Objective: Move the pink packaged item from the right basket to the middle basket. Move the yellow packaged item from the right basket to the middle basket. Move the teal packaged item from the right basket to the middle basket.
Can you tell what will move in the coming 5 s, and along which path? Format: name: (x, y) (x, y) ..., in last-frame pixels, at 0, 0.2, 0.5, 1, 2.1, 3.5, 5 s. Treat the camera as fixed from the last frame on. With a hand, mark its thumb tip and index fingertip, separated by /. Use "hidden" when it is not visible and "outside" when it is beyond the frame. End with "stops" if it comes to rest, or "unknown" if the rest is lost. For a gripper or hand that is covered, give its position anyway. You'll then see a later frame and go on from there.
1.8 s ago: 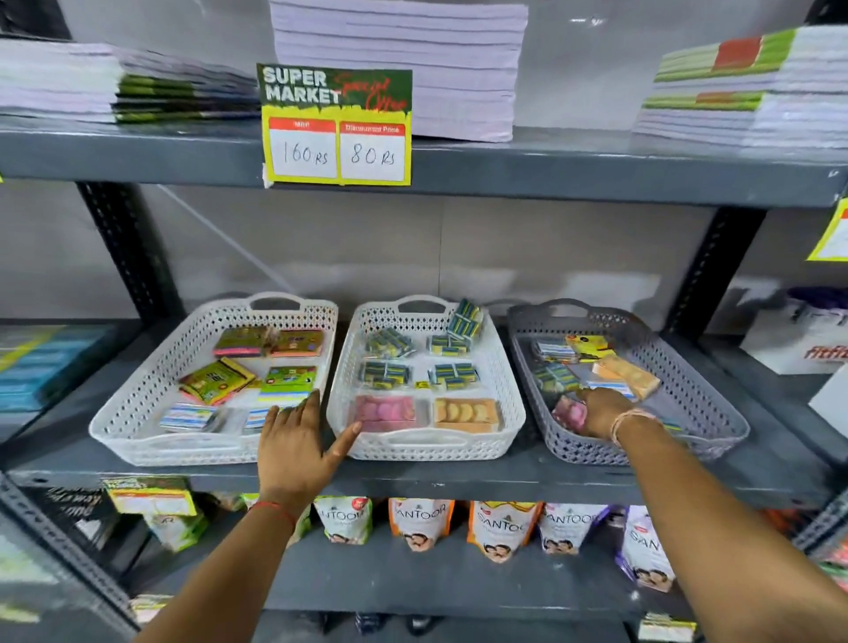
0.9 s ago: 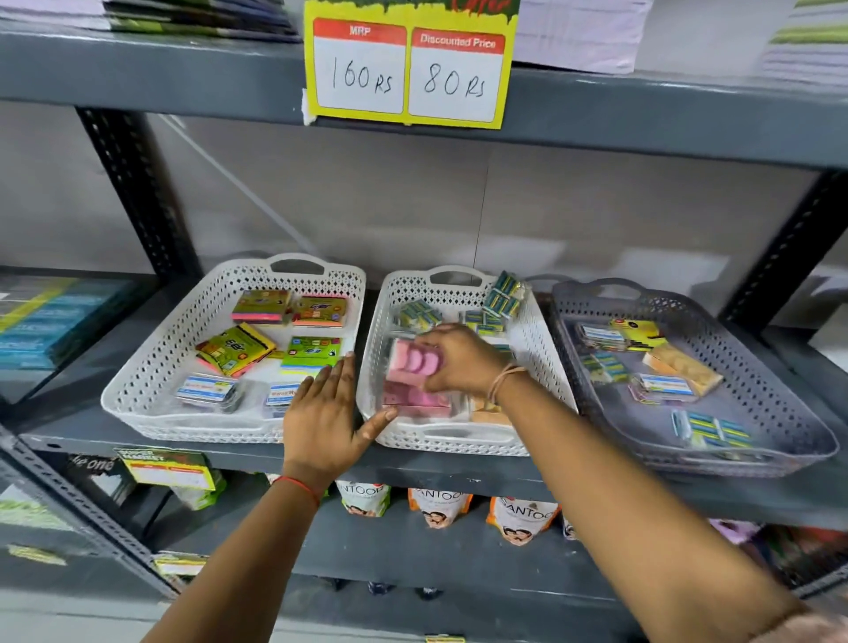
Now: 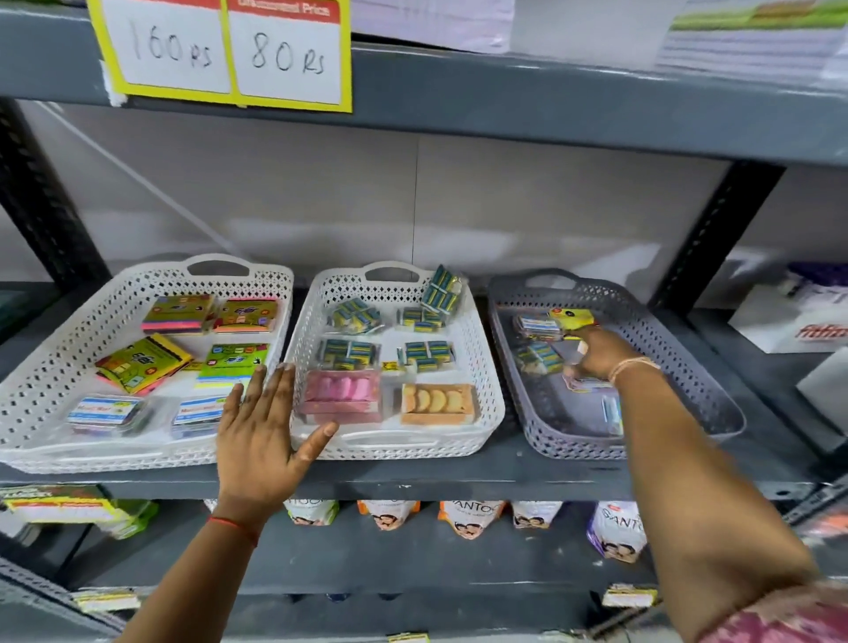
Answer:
yellow-orange box of oval pieces: (590, 347) (600, 348) (600, 346) (599, 325) (433, 391) stops
teal striped packet: (538, 358) (538, 358) (538, 358) (538, 358) (538, 358) (341, 347) (349, 349)
teal striped packet: (615, 415) (615, 415) (615, 415) (615, 415) (615, 415) (615, 415) (505, 311)
left hand: (333, 409)/(288, 380) (332, 407)/(288, 380) (333, 404)/(287, 376) (333, 403)/(286, 378) (332, 406)/(288, 387) (324, 400)/(286, 392) (382, 410)/(339, 376)
right hand: (568, 371)/(571, 344) (603, 364)/(608, 348) (596, 349)/(611, 344) (592, 333)/(613, 334) (553, 350)/(521, 323) (335, 369)/(331, 333) (508, 345)/(508, 295)

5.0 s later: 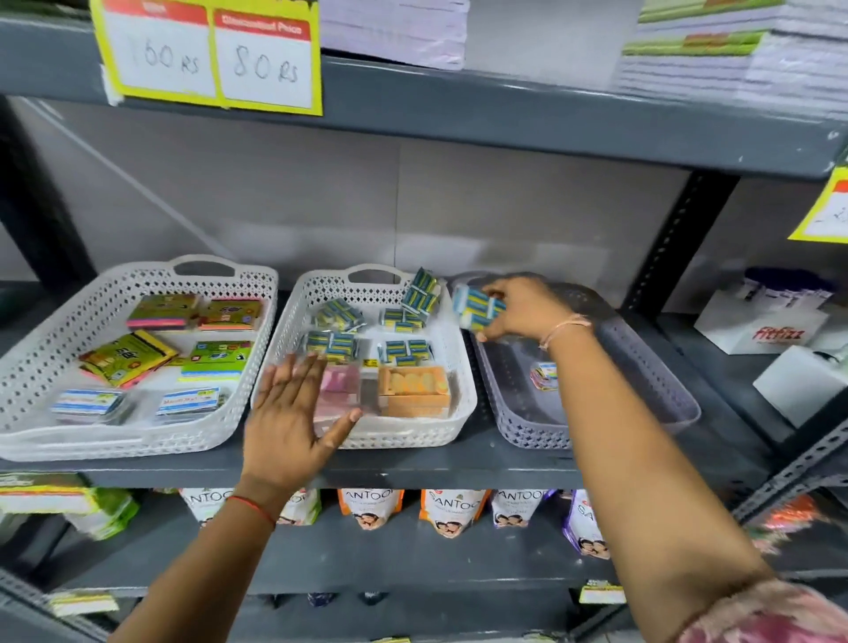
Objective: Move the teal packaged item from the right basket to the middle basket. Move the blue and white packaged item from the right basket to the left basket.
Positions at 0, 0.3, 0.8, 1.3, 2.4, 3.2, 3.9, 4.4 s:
teal striped packet: (478, 308) (397, 338) (410, 348) stops
clear box with blue and white label: (546, 375) (546, 375) (546, 375) (543, 368) (69, 387) (89, 389) stops
left hand: (360, 397)/(321, 368) (311, 391)/(270, 376) (314, 391)/(275, 375) (313, 391)/(275, 379) (6, 416)/outside (171, 355)/(153, 342) (372, 374)/(344, 359) (376, 372)/(345, 364)
right hand: (481, 340)/(483, 294) (409, 361)/(401, 321) (463, 321)/(462, 281) (564, 389)/(554, 362) (64, 408)/(101, 382) (207, 343)/(233, 298) (502, 344)/(501, 310) (503, 336)/(513, 314)

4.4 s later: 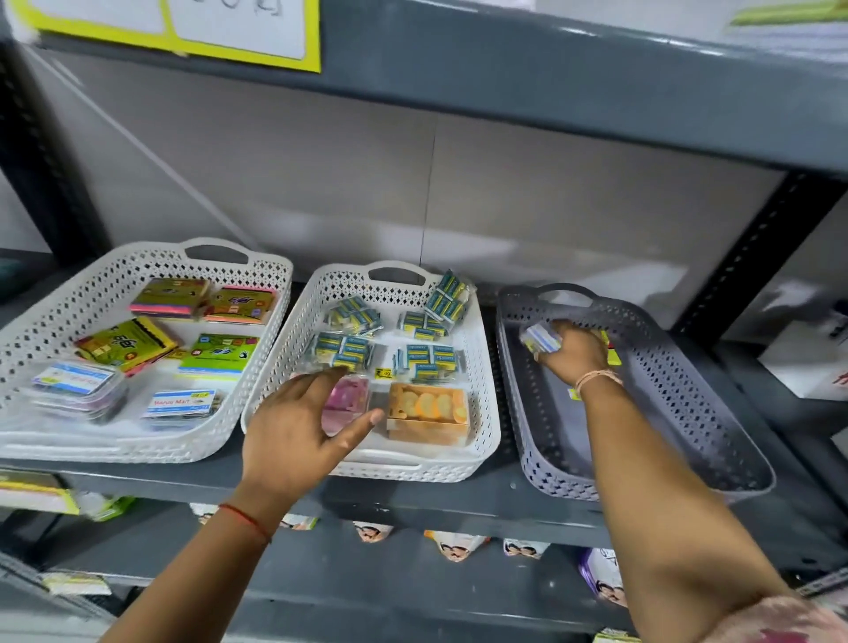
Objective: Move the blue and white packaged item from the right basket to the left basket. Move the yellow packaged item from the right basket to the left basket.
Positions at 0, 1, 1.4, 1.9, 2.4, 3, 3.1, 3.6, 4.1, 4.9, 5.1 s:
clear box with blue and white label: (541, 339) (162, 389) stops
bright yellow flat packet: (606, 347) (606, 347) (606, 347) (606, 347) (572, 374) (547, 392) (547, 386) (402, 277) (198, 321) (194, 350) (209, 350)
left hand: (383, 400)/(352, 379) (4, 430)/outside (106, 374)/(64, 320) (342, 402)/(309, 356) (342, 403)/(307, 352) (338, 407)/(304, 350) (338, 410)/(304, 350) (206, 388)/(181, 332) (68, 403)/(54, 353) (81, 404)/(55, 352) (95, 391)/(68, 327)
right hand: (534, 355)/(548, 330) (176, 413)/(167, 356) (199, 368)/(208, 295) (523, 337)/(538, 323) (533, 373)/(556, 368) (546, 423)/(548, 370) (548, 416)/(549, 364) (393, 323)/(405, 258) (206, 354)/(212, 300) (202, 373)/(216, 327) (224, 308)/(243, 275)

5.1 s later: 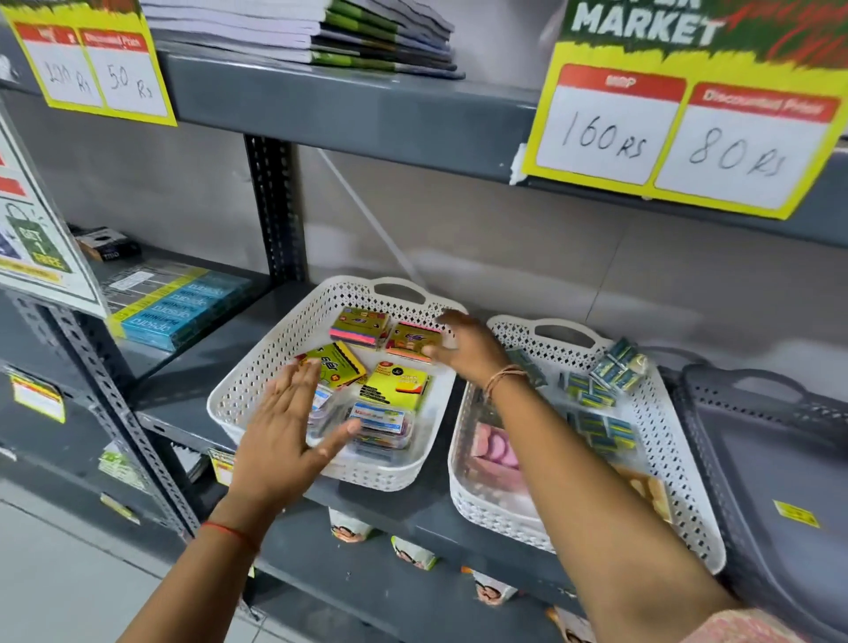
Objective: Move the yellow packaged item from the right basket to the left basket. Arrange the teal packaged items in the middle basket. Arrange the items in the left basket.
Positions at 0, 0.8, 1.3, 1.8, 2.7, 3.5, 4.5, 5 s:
pink box of oval pieces: (496, 448) (496, 448) (496, 448) (496, 448) (496, 448) (496, 448) (514, 453) (484, 445)
yellow-orange box of oval pieces: (647, 491) (647, 491) (647, 491) (647, 491) (647, 491) (647, 491) (602, 483) (627, 492)
teal striped packet: (619, 366) (619, 366) (629, 357) (600, 365) (582, 384) stops
left hand: (361, 423)/(323, 355) (493, 460)/(438, 423) (502, 469)/(452, 395) (501, 471)/(450, 384) (515, 378)/(527, 336) (521, 404)/(536, 363) (504, 484)/(523, 430) (327, 408)/(360, 359)
right hand: (422, 350)/(435, 321) (533, 382)/(519, 359) (579, 361)/(564, 348) (609, 370)/(589, 342) (591, 409)/(582, 371) (603, 446)/(588, 386) (612, 523)/(587, 457) (389, 432)/(390, 360)

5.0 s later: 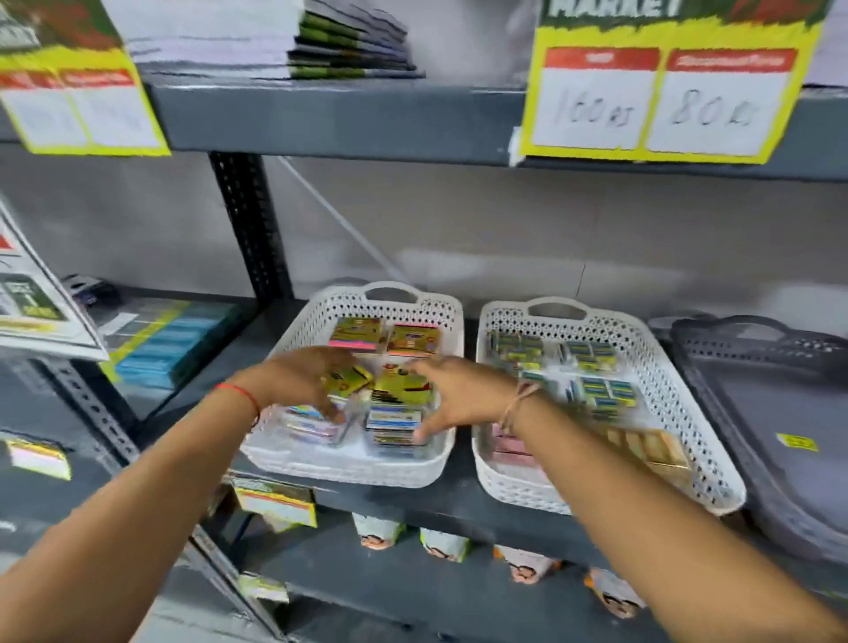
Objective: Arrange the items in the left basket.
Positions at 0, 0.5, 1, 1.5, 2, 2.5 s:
clear box with blue and white label: (313, 418) (331, 414) (319, 412) stops
left hand: (346, 417)/(370, 364) (318, 443)/(341, 395) (320, 298)/(333, 339) (313, 303)/(322, 334) (298, 297)/(311, 349) (293, 302)/(308, 351)
right hand: (413, 429)/(400, 360) (402, 456)/(399, 410) (351, 291)/(370, 322) (365, 318)/(360, 363) (378, 309)/(361, 355) (376, 309)/(372, 358)

